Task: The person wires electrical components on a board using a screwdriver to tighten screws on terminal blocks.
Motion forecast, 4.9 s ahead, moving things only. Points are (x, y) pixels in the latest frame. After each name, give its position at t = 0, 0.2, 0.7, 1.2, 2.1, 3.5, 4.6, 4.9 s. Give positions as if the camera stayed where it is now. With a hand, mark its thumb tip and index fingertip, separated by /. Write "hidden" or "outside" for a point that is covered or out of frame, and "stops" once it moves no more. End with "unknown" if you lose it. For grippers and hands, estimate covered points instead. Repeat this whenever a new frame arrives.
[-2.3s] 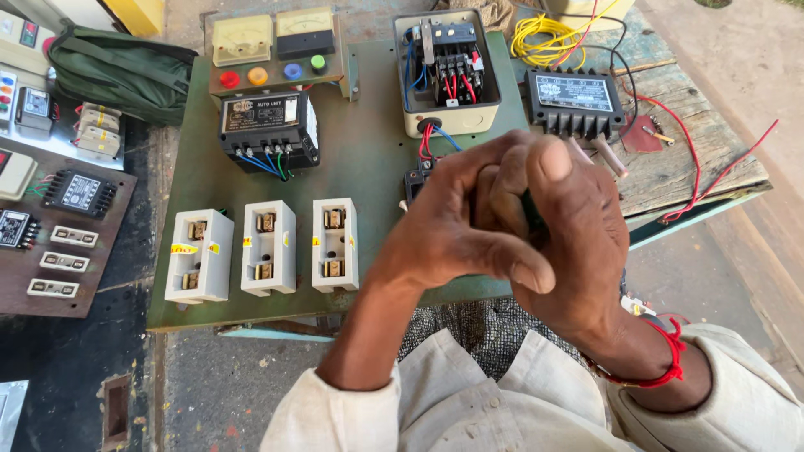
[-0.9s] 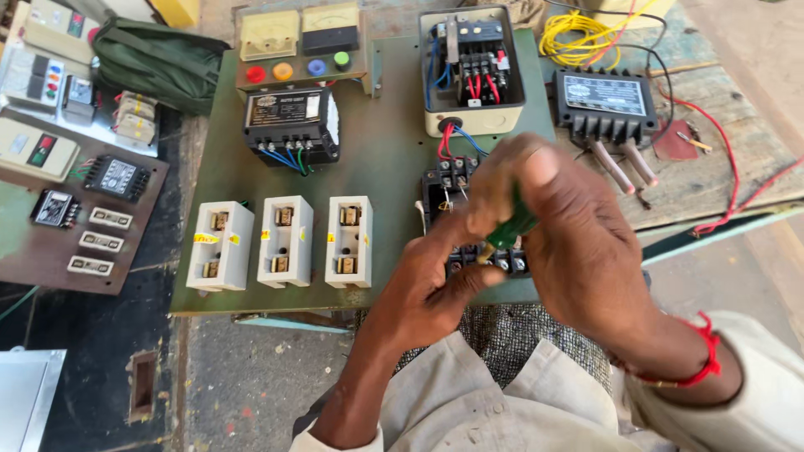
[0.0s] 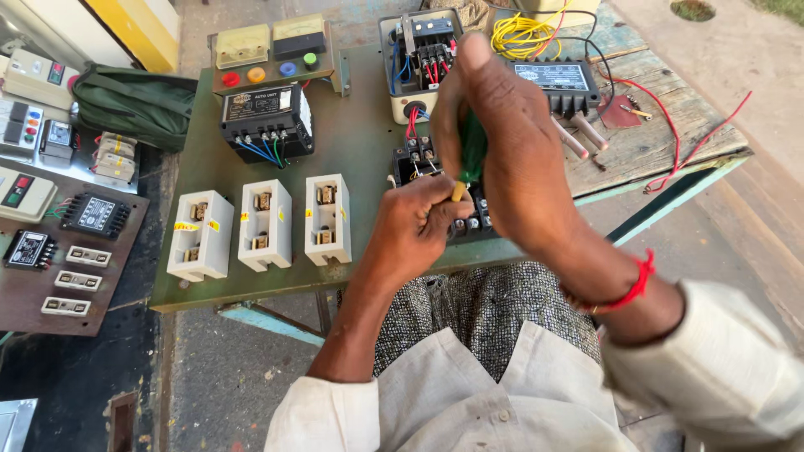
green-handled screwdriver with yellow shaft: (470, 163) (469, 171) (463, 125) (461, 129) (481, 139) (471, 164) (481, 172) (478, 169)
right hand: (482, 46)/(462, 143) (476, 45)/(469, 138) (466, 9)/(477, 122) (463, 39)/(470, 138) (506, 17)/(497, 148) (500, 64)/(462, 131) (531, 51)/(485, 146) (511, 47)/(489, 137)

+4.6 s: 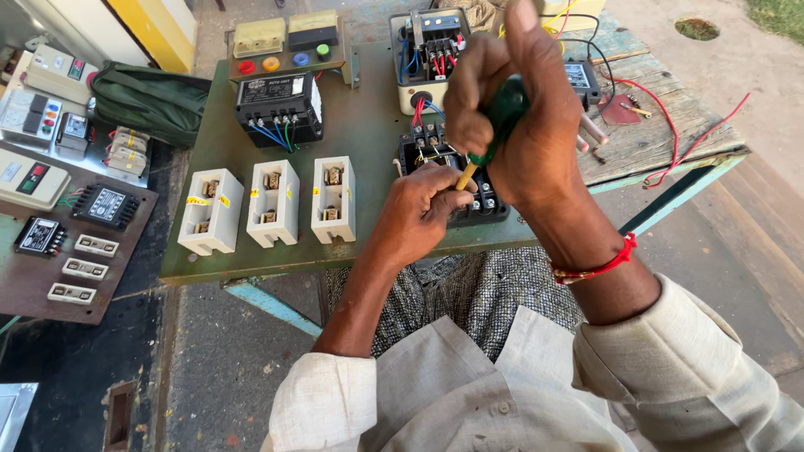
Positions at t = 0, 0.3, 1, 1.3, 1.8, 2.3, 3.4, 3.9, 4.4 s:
green-handled screwdriver with yellow shaft: (486, 146) (484, 144) (483, 134) (494, 135) (488, 132) (483, 125) (475, 122) (475, 127) (475, 120)
left hand: (469, 195)/(467, 188) (470, 196)/(461, 176) (443, 219)/(443, 192) (445, 219)/(443, 194) (448, 217)/(443, 194) (448, 217)/(445, 193) (447, 214)/(442, 187) (447, 218)/(440, 192) (444, 220)/(441, 195)
right hand: (535, 15)/(491, 110) (517, 15)/(495, 106) (545, 7)/(491, 94) (558, 12)/(503, 91) (542, 8)/(498, 82) (513, 4)/(485, 79) (521, 3)/(471, 67) (512, 0)/(477, 85) (507, 5)/(476, 120)

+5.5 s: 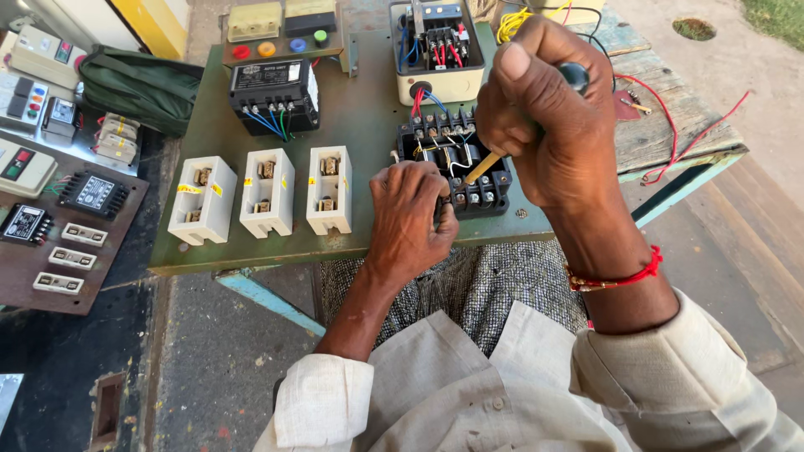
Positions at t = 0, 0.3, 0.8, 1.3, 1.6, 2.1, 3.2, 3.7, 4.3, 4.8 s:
green-handled screwdriver with yellow shaft: (528, 128) (557, 129) (578, 128) (577, 134) (578, 133) (571, 128) (526, 105) (517, 106) (513, 96) (505, 97)
left hand: (445, 211)/(443, 191) (446, 212)/(445, 192) (449, 211)/(451, 190) (449, 209)/(451, 192) (450, 206)/(449, 197) (450, 207)/(448, 194) (448, 208)/(449, 196) (450, 216)/(445, 172) stops
right hand: (530, 56)/(528, 99) (563, 52)/(560, 110) (596, 52)/(586, 118) (616, 46)/(594, 106) (619, 43)/(596, 103) (620, 35)/(594, 98) (562, 11)/(554, 60) (542, 10)/(538, 57) outside/(546, 28) outside/(519, 40)

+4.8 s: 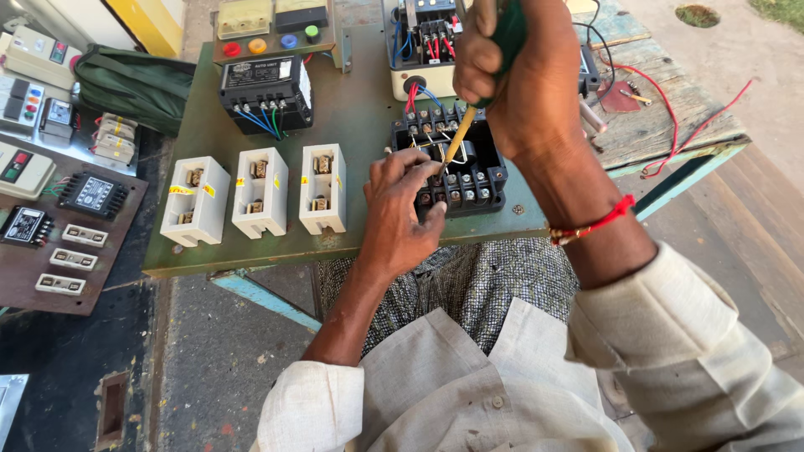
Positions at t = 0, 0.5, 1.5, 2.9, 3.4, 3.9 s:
green-handled screwdriver with yellow shaft: (485, 90) (480, 73) (459, 78) (467, 90) (458, 90) (455, 84)
left hand: (439, 211)/(438, 168) (451, 149)/(452, 143) (448, 157)/(441, 153) (451, 156)/(449, 151) (455, 155)/(440, 150) (450, 153)/(441, 157)
right hand: outside/(497, 32) outside/(487, 54) outside/(459, 56) outside/(465, 40) outside/(456, 42) outside/(460, 17)

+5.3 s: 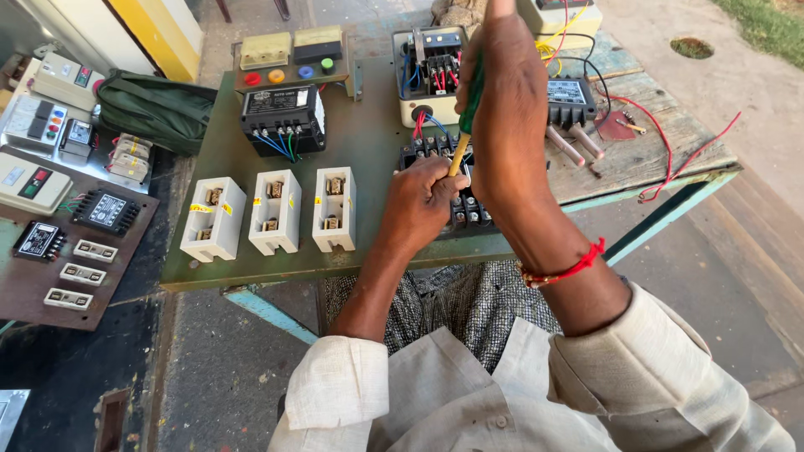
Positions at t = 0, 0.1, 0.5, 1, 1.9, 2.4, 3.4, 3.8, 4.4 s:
green-handled screwdriver with yellow shaft: (469, 118) (470, 121) (464, 113) (471, 110) (475, 101) (482, 111) (473, 108) (486, 114) (504, 121)
left hand: (461, 178)/(449, 181) (464, 177)/(451, 178) (460, 155)/(465, 160) (472, 160)/(478, 161) (469, 165)/(477, 163) (465, 164)/(472, 165) (474, 167)/(459, 171) (449, 209)/(449, 192) (445, 210)/(442, 202)
right hand: (510, 11)/(465, 75) (502, 3)/(471, 76) (503, 5)/(469, 77) outside/(476, 84) outside/(482, 92) outside/(471, 69) (500, 13)/(468, 61) (517, 4)/(489, 57) (559, 13)/(514, 77)

